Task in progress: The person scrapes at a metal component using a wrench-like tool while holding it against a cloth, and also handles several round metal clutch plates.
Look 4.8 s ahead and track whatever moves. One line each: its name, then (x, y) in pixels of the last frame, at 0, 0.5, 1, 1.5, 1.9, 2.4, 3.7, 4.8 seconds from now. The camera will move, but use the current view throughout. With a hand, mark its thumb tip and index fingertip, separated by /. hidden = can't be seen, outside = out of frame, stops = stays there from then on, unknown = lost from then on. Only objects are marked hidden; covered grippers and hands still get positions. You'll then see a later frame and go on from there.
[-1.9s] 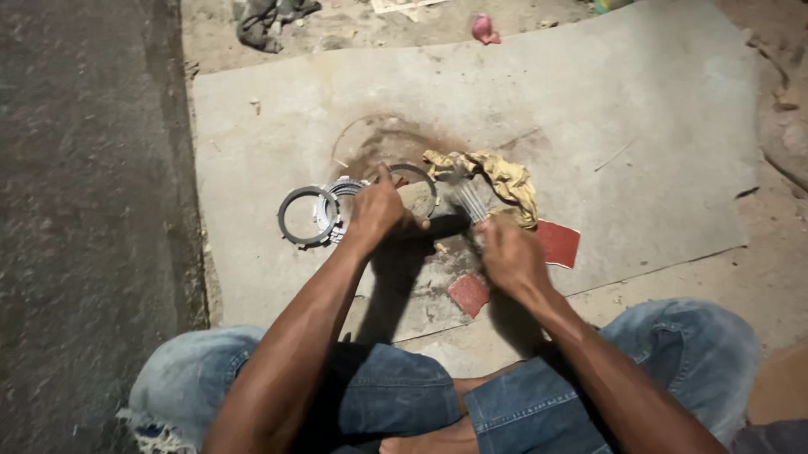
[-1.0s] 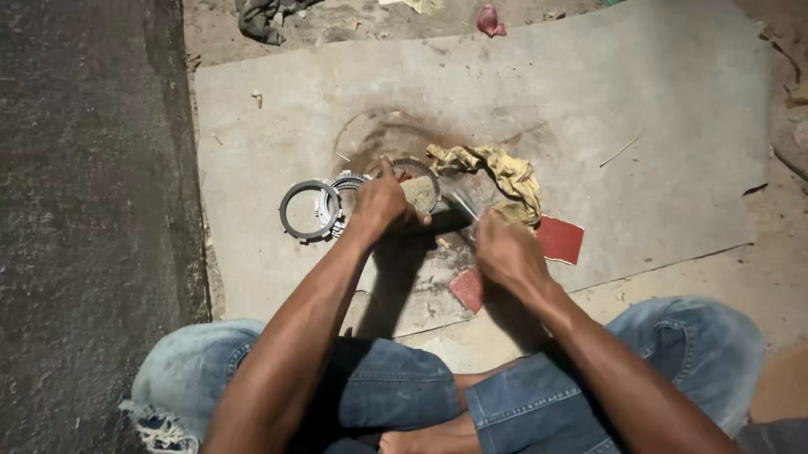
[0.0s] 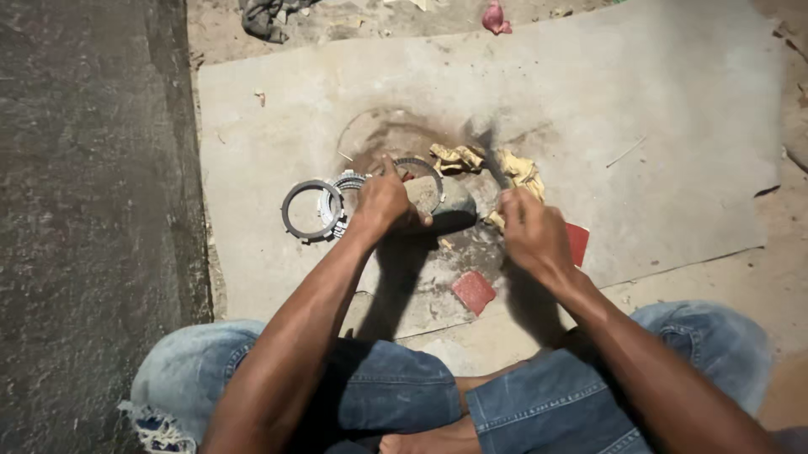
open-end steel wrench: (499, 177) (470, 211) (494, 179) (469, 210) (471, 206) (499, 178) (489, 182) (512, 161)
left hand: (403, 188)/(378, 154) (401, 188)/(378, 152) (402, 179)/(381, 147) (403, 185)/(383, 148) (401, 184)/(383, 150) (399, 191)/(383, 151) (417, 214)/(387, 148) (407, 209)/(386, 153)
right hand: (512, 198)/(508, 208) (479, 225)/(492, 245) (502, 201)/(506, 219) (474, 222)/(487, 246) (477, 219)/(495, 238) (504, 199)/(503, 215) (496, 203)/(491, 202) (519, 195)/(513, 209)

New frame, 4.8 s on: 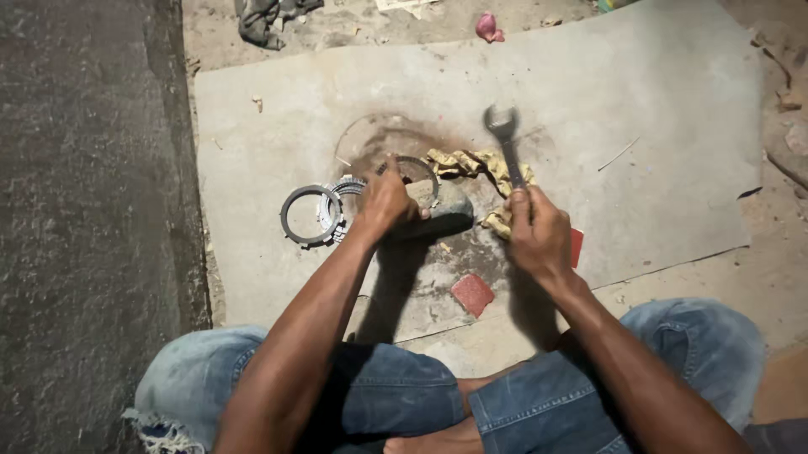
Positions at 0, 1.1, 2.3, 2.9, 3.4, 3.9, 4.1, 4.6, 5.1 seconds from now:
open-end steel wrench: (513, 165) (512, 171) (461, 216) (492, 193) (472, 207) (475, 204) (481, 194) (466, 218) (471, 204)
left hand: (407, 213)/(386, 157) (410, 211)/(383, 151) (409, 207)/(380, 149) (413, 208)/(381, 151) (409, 203)/(382, 148) (410, 209)/(382, 148) (412, 203)/(383, 149) (403, 194)/(379, 149) (420, 203)/(375, 152)
right hand: (520, 199)/(514, 213) (511, 200)/(506, 214) (472, 230)/(476, 238) (492, 212)/(491, 223) (486, 218)/(488, 230) (481, 218)/(480, 241) (489, 214)/(489, 223) (471, 234)/(478, 246) (481, 220)/(484, 229)

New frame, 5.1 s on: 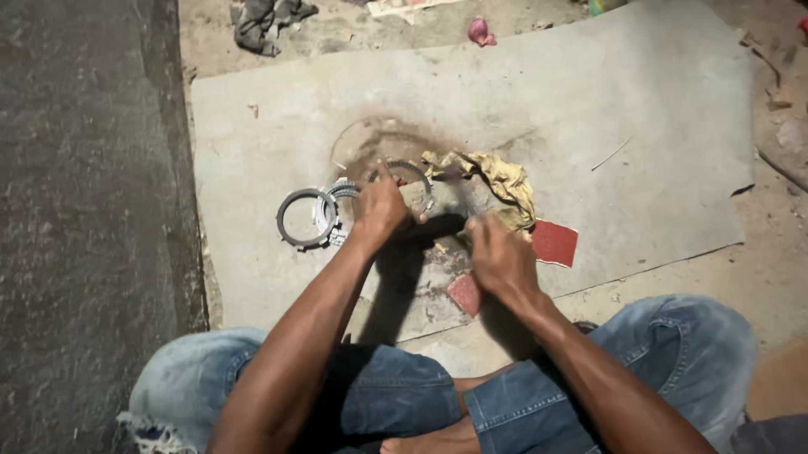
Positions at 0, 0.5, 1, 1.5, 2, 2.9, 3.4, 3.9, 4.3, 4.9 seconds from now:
open-end steel wrench: (466, 208) (455, 222) (460, 207) (450, 223) (456, 223) (463, 209) (466, 218) (455, 225) (496, 184) (464, 217)
left hand: (417, 208)/(371, 158) (417, 204)/(369, 154) (396, 196)/(373, 154) (408, 198)/(372, 155) (402, 201)/(376, 154) (422, 215)/(375, 159) (385, 201)/(383, 150) (414, 210)/(373, 163) (404, 196)/(366, 156) (416, 207)/(368, 169)
right hand: (476, 224)/(479, 233) (463, 238)/(472, 253) (469, 224)/(469, 240) (463, 238)/(471, 251) (464, 238)/(473, 251) (477, 232)/(470, 238) (471, 233)/(477, 237) (464, 244)/(465, 243) (497, 216)/(488, 214) (470, 226)/(475, 223)

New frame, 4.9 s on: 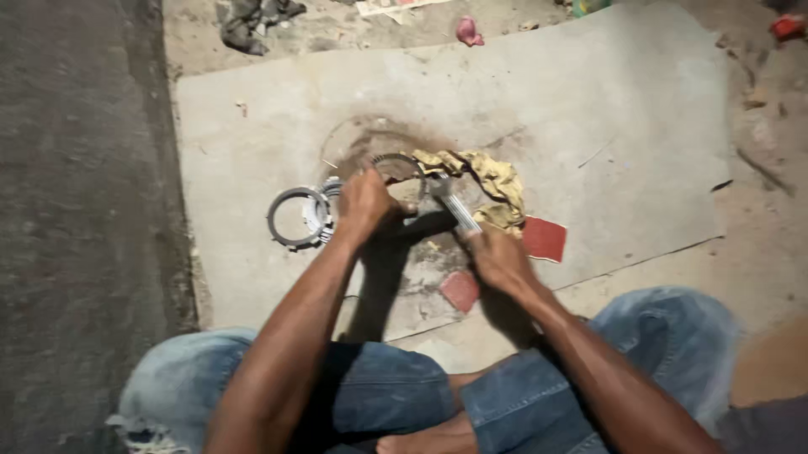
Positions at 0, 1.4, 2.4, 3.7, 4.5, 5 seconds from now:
open-end steel wrench: (462, 216) (477, 195) (489, 187) (503, 176) (460, 218) (486, 190)
left hand: (413, 207)/(364, 170) (402, 198)/(368, 162) (401, 194)/(369, 156) (397, 193)/(368, 159) (404, 199)/(368, 163) (401, 199)/(368, 169)
right hand: (468, 225)/(472, 221) (483, 211)/(484, 220) (492, 210)/(489, 222) (504, 203)/(501, 217) (462, 230)/(474, 238) (491, 213)/(488, 216)

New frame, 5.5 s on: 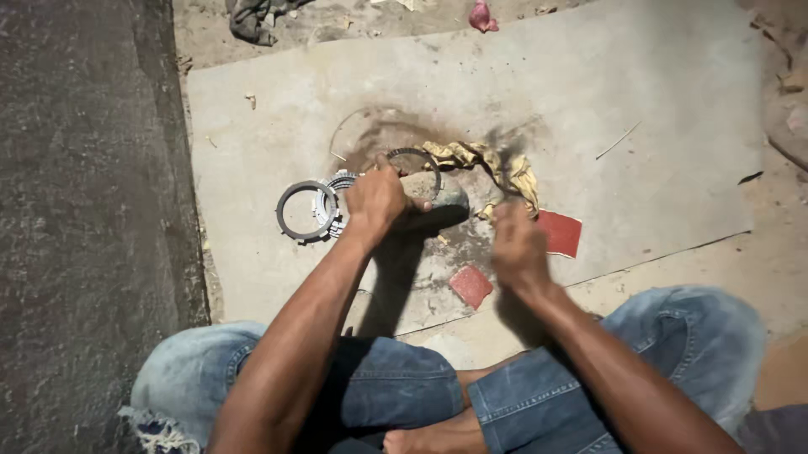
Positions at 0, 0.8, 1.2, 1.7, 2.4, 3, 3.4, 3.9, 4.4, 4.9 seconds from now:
open-end steel wrench: (508, 185) (464, 217) (469, 213) (507, 186) (523, 165) (462, 217) (458, 223) (496, 183) (490, 199) (468, 211)
left hand: (417, 200)/(375, 164) (410, 197)/(372, 162) (396, 191)/(370, 157) (407, 197)/(374, 167) (406, 197)/(372, 156) (405, 199)/(373, 156) (415, 201)/(373, 155) (386, 184)/(376, 165) (399, 189)/(372, 159) (420, 212)/(375, 159)
right hand: (505, 210)/(497, 218) (472, 237)/(481, 247) (476, 224)/(480, 228) (504, 215)/(496, 223) (523, 203)/(511, 206) (471, 236)/(474, 242) (468, 240)/(476, 242) (501, 217)/(497, 224) (485, 225)/(494, 210) (477, 226)/(483, 235)

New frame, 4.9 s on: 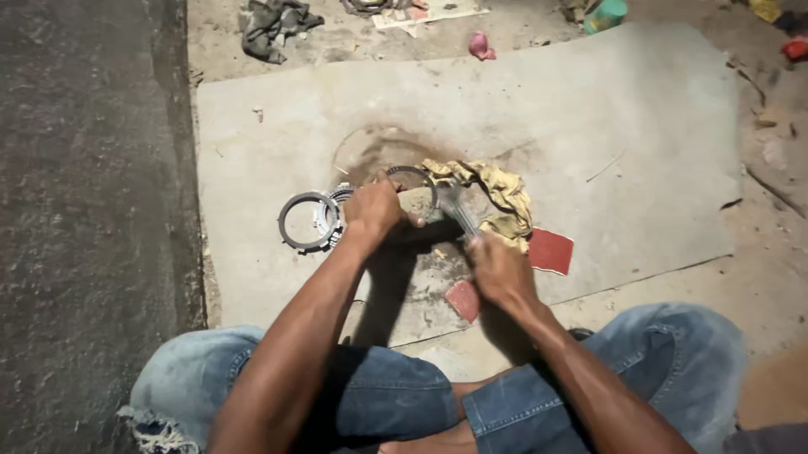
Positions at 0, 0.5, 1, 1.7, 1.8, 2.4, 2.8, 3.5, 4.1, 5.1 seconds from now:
open-end steel wrench: (466, 222) (495, 199) (456, 232) (475, 219) (459, 227) (519, 195) (509, 198) (510, 191) (466, 221) (453, 230)
left hand: (420, 223)/(377, 172) (404, 212)/(380, 179) (391, 203)/(376, 178) (419, 222)/(374, 175) (418, 215)/(375, 175) (416, 219)/(375, 182) (414, 211)/(373, 176) (416, 222)/(380, 187) (397, 203)/(375, 182) (400, 203)/(376, 179)
right hand: (475, 236)/(480, 246) (497, 228)/(490, 237) (463, 247)/(467, 252) (479, 232)/(474, 250) (466, 242)/(472, 239) (507, 224)/(500, 225) (499, 223)/(492, 222) (510, 223)/(499, 223) (471, 238)/(477, 243) (462, 246)/(466, 238)

